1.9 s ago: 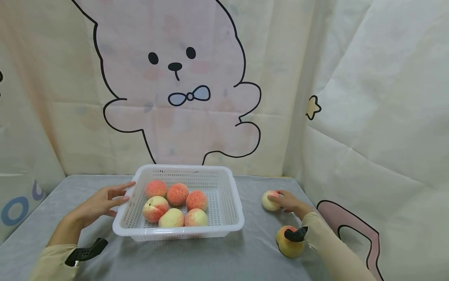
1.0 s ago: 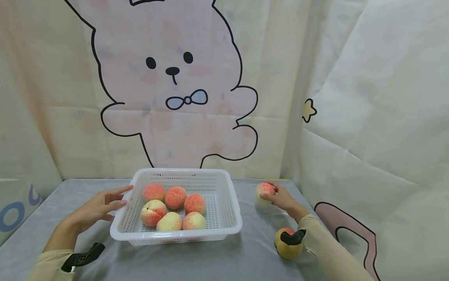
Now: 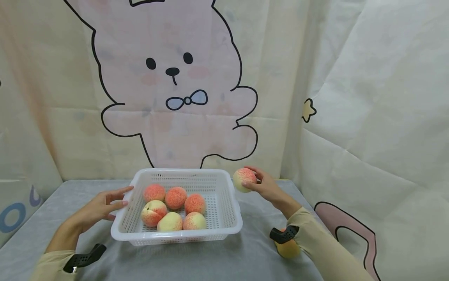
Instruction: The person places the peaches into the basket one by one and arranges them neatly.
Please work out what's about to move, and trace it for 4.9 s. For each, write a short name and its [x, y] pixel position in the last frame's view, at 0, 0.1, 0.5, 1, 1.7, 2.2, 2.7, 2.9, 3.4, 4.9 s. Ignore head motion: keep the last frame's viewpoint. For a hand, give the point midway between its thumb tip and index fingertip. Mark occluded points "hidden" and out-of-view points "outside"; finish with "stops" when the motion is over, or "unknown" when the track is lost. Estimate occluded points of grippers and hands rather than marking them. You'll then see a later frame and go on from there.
pale cream and pink peach: [244, 180] [241, 180] [230, 178] [220, 176] [211, 183] [209, 187] [209, 191] stops
right hand: [246, 176] [243, 175] [230, 173] [219, 173] [210, 180] [207, 185] [208, 189] [204, 188] [214, 174] [278, 211]

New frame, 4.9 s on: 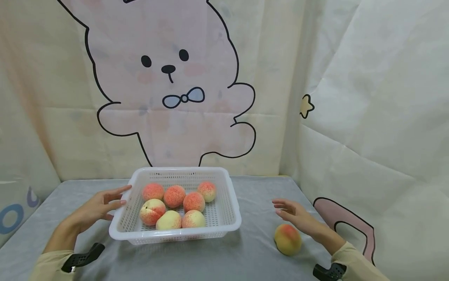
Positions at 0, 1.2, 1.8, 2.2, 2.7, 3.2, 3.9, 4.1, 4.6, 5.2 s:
large yellow-orange peach: [288, 240] [288, 240] [286, 239] [287, 238] [282, 222] [264, 202] [227, 194] [220, 196] [218, 199] [216, 205]
right hand: [277, 208] [294, 233] [292, 233] [292, 232] [288, 217] [271, 198] [230, 191] [224, 193] [220, 196] [217, 203]

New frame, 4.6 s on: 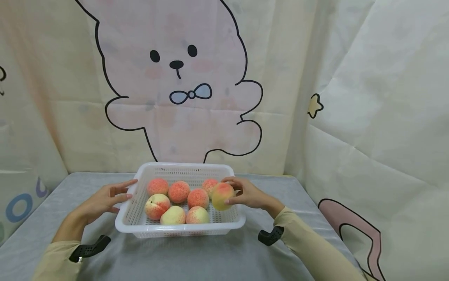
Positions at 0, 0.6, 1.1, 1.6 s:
large yellow-orange peach: [223, 197] [220, 203] [220, 205] [219, 207]
right hand: [224, 193] [221, 201] [221, 204] [220, 207]

